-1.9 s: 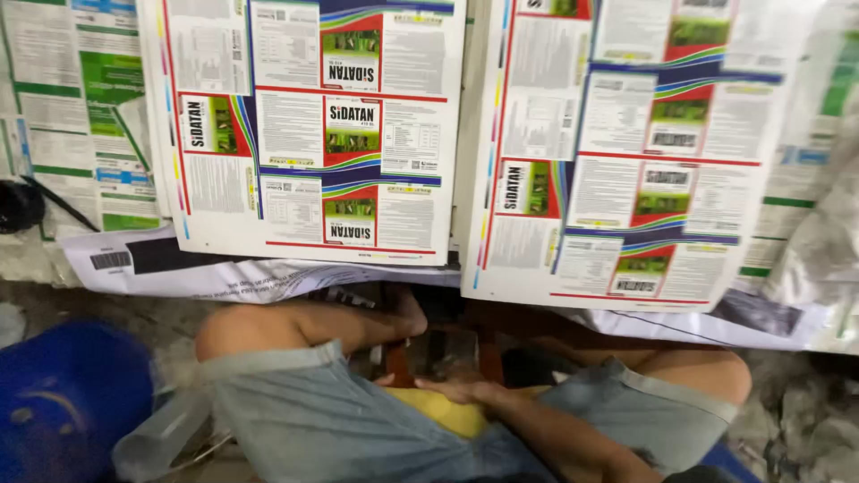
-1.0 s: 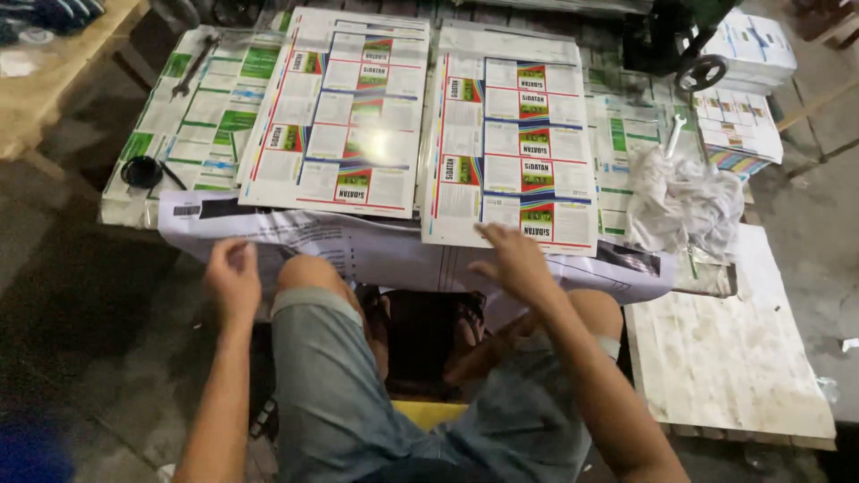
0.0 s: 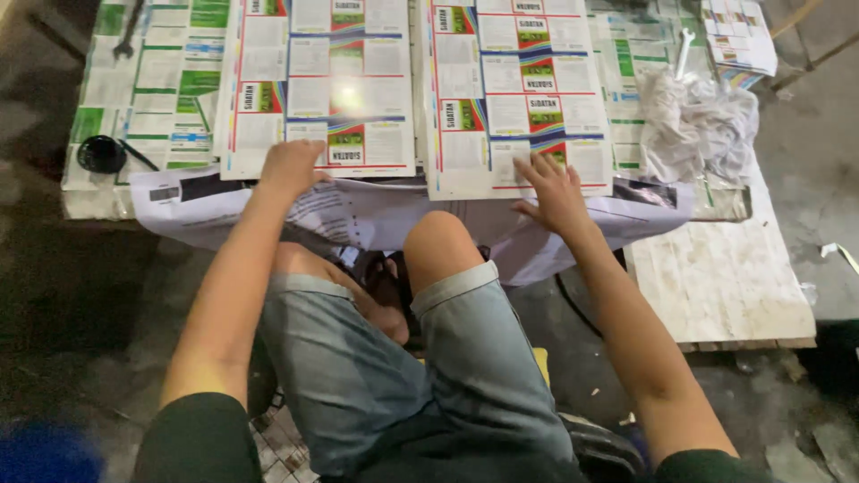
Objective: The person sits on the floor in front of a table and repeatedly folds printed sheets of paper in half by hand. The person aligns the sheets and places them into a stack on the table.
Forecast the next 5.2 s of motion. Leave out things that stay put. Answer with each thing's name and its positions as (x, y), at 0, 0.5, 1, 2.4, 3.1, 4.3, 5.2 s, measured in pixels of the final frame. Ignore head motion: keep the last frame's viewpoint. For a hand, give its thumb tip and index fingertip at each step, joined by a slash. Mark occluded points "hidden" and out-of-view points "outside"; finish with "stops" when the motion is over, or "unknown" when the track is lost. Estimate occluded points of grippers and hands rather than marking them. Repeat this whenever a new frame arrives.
printed label sheet: (322, 78) (317, 75) (317, 58) (327, 48) (326, 21) outside outside
printed label sheet: (514, 94) (508, 87) (518, 75) (520, 76) (516, 70) (503, 50) outside
printed label sheet: hidden hidden hidden (340, 155) (340, 155) (340, 155) (324, 62)
left hand: (331, 180)/(318, 153) (320, 179)/(313, 151) (308, 160)/(312, 157) (309, 140)/(312, 133) (318, 126)/(328, 115) (339, 159)/(333, 123) (312, 179)/(319, 146)
right hand: (513, 205)/(523, 153) (527, 190)/(519, 183) (527, 185)/(539, 176) (521, 183)/(516, 161) (517, 188)/(515, 166) (533, 181)/(527, 160) (523, 94)/(517, 73)

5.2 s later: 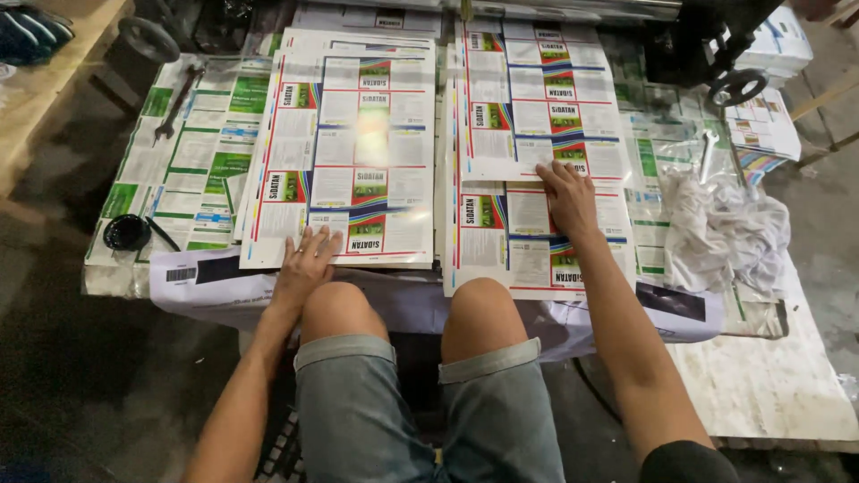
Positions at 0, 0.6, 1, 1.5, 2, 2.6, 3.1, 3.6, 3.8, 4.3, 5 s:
printed label sheet: (540, 101) (509, 54) (509, 54) (509, 54) hidden hidden hidden hidden hidden hidden hidden
printed label sheet: (349, 158) (333, 156) (330, 143) (326, 131) (337, 93) (326, 84) (342, 41) (342, 41) (342, 41) hidden hidden
printed label sheet: (530, 239) (530, 239) (530, 239) (506, 198) (489, 133) (521, 171) (541, 142) (529, 100) (533, 92) (531, 68) (529, 55)
printed label sheet: hidden hidden (304, 256) (304, 256) (304, 256) (304, 256) (304, 256) (304, 256) (315, 145) (313, 115) (274, 169)
printed label sheet: hidden hidden hidden hidden (512, 249) (512, 249) (512, 249) (512, 249) (512, 249) (512, 249) (523, 199)
left hand: (329, 266)/(339, 234) (326, 259)/(337, 232) (330, 240)/(345, 213) (339, 223)/(351, 201) (350, 187)/(354, 161) (343, 206)/(335, 184) (345, 215)/(332, 188) (346, 269)/(334, 219) (341, 263)/(339, 225) (334, 240)/(334, 239) (321, 248)/(328, 234)
right hand: (545, 186)/(539, 167) (520, 280)/(525, 233) (540, 307)/(531, 270) (538, 294)/(553, 288) (591, 209)/(587, 199) (538, 285)/(532, 255) (545, 249)/(538, 222) (545, 196)/(539, 176) (545, 185)/(539, 166) (546, 158)/(539, 138) (562, 286)/(553, 279)

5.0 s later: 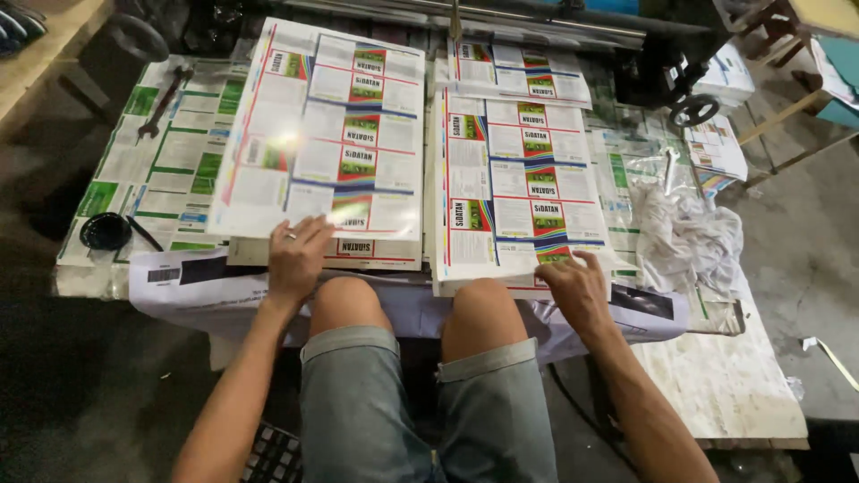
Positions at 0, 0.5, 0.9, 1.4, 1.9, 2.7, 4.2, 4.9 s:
printed label sheet: (329, 131) (337, 129) (350, 96) (356, 66) (332, 25) (332, 25) hidden hidden
printed label sheet: (521, 185) (524, 172) (524, 162) (526, 151) (521, 147) (514, 91) (542, 47) hidden
printed label sheet: (352, 252) (352, 252) (352, 252) (352, 252) (352, 252) (337, 140) (365, 131) (361, 89)
printed label sheet: hidden hidden hidden hidden (501, 271) (501, 271) (552, 182) (556, 169)
left hand: (320, 239)/(327, 226) (337, 218)/(346, 209) (340, 193)/(348, 182) (356, 159)/(359, 145) (348, 263)/(339, 219) (340, 247)/(342, 227) (352, 211)/(362, 196) (363, 175)/(363, 144)
right hand: (545, 279)/(536, 273) (540, 275)/(540, 262) (537, 274)/(535, 252) (538, 272)/(537, 251) (544, 261)/(538, 236) (532, 172)/(528, 157) (547, 279)/(554, 279) (574, 256)/(570, 239)

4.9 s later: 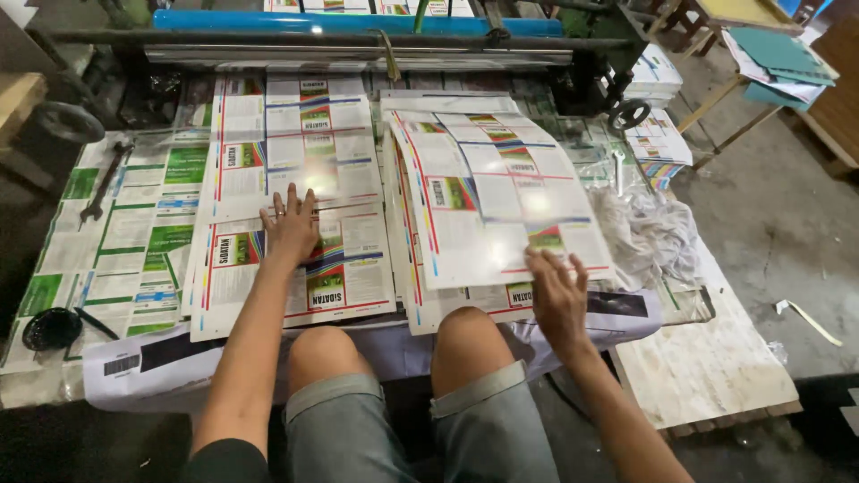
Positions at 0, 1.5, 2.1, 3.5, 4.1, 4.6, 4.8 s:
printed label sheet: (499, 195) (474, 119) (456, 97) hidden hidden hidden hidden
printed label sheet: (302, 268) (308, 187) (277, 233) (297, 140) (288, 124) (289, 98) (289, 98)
printed label sheet: (490, 302) (490, 302) (479, 218) (472, 190) (467, 188) (487, 191) (478, 179)
left hand: (315, 224)/(310, 192) (305, 301)/(309, 277) (301, 302)/(303, 277) (309, 220)/(311, 199) (315, 207)/(310, 178) (326, 320)/(313, 282) (324, 315)/(314, 279)
right hand: (535, 273)/(528, 257) (479, 201)/(476, 178) (515, 302)/(508, 296) (505, 294)/(498, 272) (506, 293)/(497, 271) (516, 291)/(509, 271) (511, 269)/(504, 251)

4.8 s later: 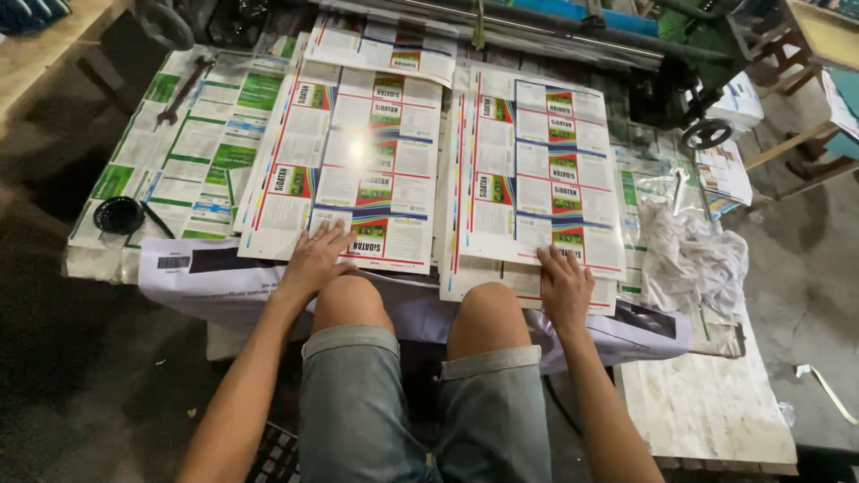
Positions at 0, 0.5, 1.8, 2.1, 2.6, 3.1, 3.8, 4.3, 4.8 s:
printed label sheet: (540, 168) (541, 128) (546, 81) (546, 81) hidden hidden hidden hidden hidden
printed label sheet: (349, 164) (362, 147) (359, 158) (352, 174) (356, 138) (377, 93) (378, 64) (378, 64) hidden
printed label sheet: (517, 282) (517, 282) (517, 282) (534, 199) (539, 192) (537, 185) (537, 178) (538, 170) (537, 121)
printed label sheet: hidden hidden (360, 235) (360, 235) (360, 235) (360, 235) (360, 235) (360, 235) (352, 152)
left hand: (355, 267)/(353, 231) (347, 268)/(351, 238) (336, 229)/(337, 212) (343, 258)/(349, 235) (344, 215)/(354, 205) (352, 178)/(369, 159) (348, 258)/(346, 224) (334, 279)/(336, 247) (329, 253)/(333, 244)
right hand: (544, 267)/(541, 249) (545, 215)/(541, 200) (540, 301)/(527, 276) (549, 295)/(544, 285) (531, 298)/(536, 279) (531, 295)/(535, 272) (537, 284)/(535, 261) (540, 258)/(535, 239) (542, 193)/(536, 177)

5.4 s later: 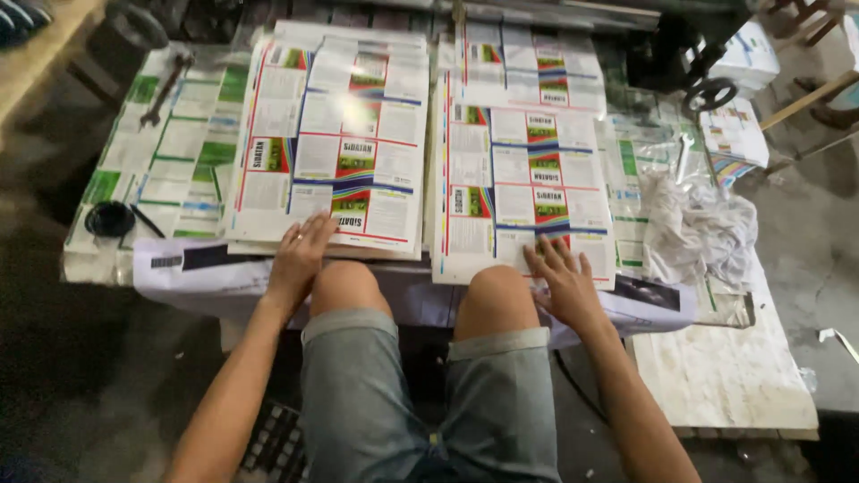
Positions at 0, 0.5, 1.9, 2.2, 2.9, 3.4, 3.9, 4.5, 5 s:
printed label sheet: (336, 141) (335, 134) (371, 35) (371, 35) hidden hidden hidden hidden hidden
printed label sheet: (523, 195) (520, 188) (532, 138) (531, 120) (539, 92) (535, 66) (535, 66) hidden hidden
printed label sheet: hidden (336, 162) (336, 162) (336, 162) (343, 142) (338, 143) (338, 163) (344, 100) (352, 80)
printed label sheet: hidden hidden (533, 203) (533, 203) (533, 203) (533, 203) (533, 203) (520, 174) (508, 112)
left hand: (321, 242)/(333, 217) (341, 226)/(360, 201) (346, 264)/(343, 221) (344, 261)/(345, 224) (325, 249)/(330, 241) (329, 240)/(328, 233) (337, 247)/(337, 241) (350, 190)/(357, 177) (358, 157)/(367, 139)
right hand: (528, 290)/(527, 244) (543, 296)/(531, 276) (543, 244)/(530, 217) (551, 217)/(533, 192) (546, 182)/(533, 153) (523, 288)/(519, 247) (527, 296)/(520, 269) (542, 272)/(537, 260) (602, 178)/(595, 164)

